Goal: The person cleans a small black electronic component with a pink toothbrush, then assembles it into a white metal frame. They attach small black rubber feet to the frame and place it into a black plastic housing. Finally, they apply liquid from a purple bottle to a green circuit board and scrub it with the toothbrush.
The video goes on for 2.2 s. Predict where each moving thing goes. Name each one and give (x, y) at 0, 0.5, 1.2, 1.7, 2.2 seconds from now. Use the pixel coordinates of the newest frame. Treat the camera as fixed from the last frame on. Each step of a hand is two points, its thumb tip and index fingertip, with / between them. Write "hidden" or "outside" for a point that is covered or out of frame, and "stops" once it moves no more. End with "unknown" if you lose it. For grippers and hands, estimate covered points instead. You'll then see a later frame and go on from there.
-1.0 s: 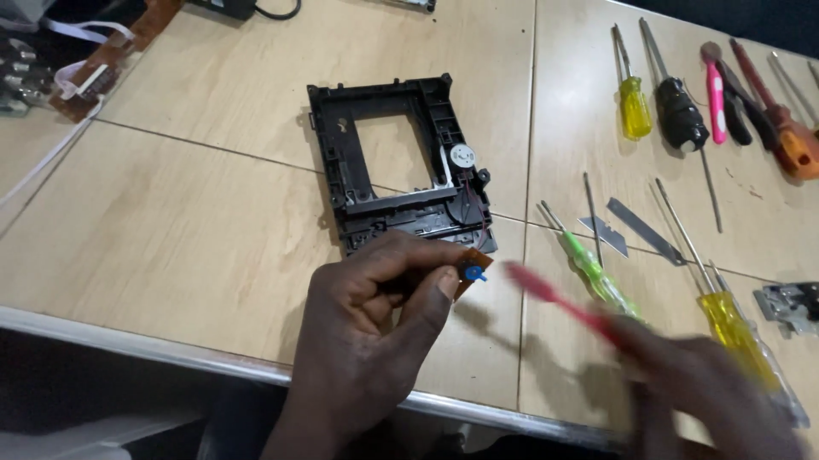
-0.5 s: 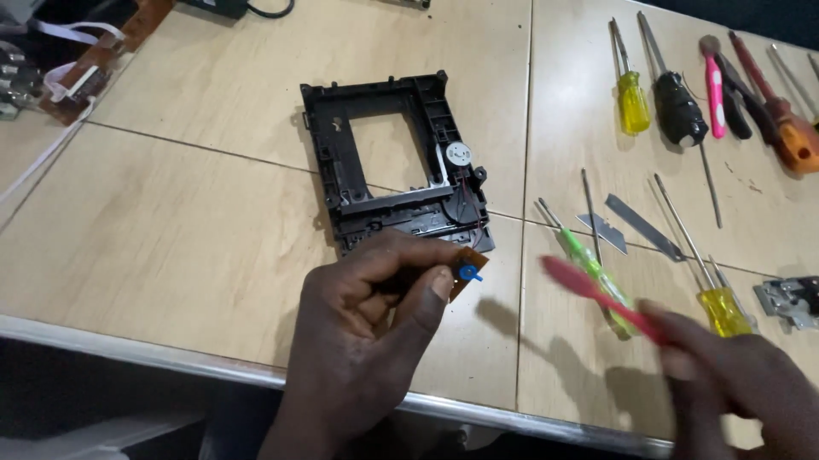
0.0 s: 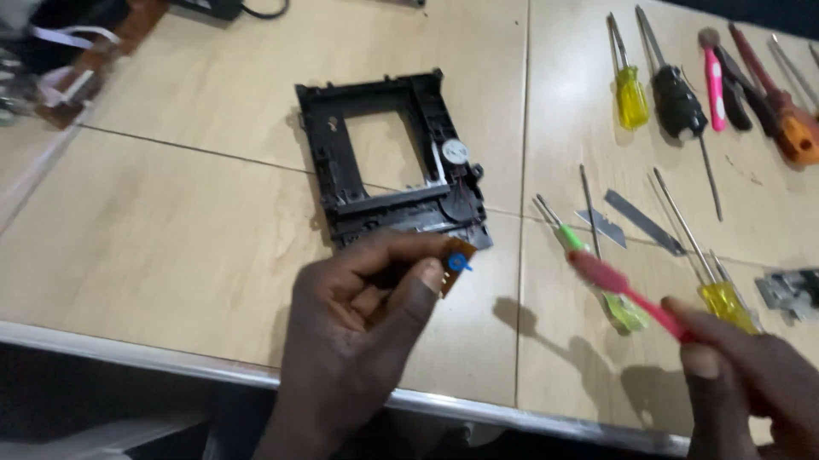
small brown circuit board with blue switch: (456, 266) (447, 260) (435, 251) (450, 259) (441, 248)
reddish-pink toothbrush: (655, 312) (671, 311) (502, 318) (499, 272) (554, 338)
left hand: (434, 265)/(455, 246) (424, 262)/(445, 242) (425, 255)/(444, 234) (437, 263)/(448, 249) (428, 252)/(443, 230)
right hand: (679, 334)/(653, 296) (703, 350)/(680, 308) (522, 353)/(508, 308) (520, 318)/(509, 279) (591, 369)/(568, 325)

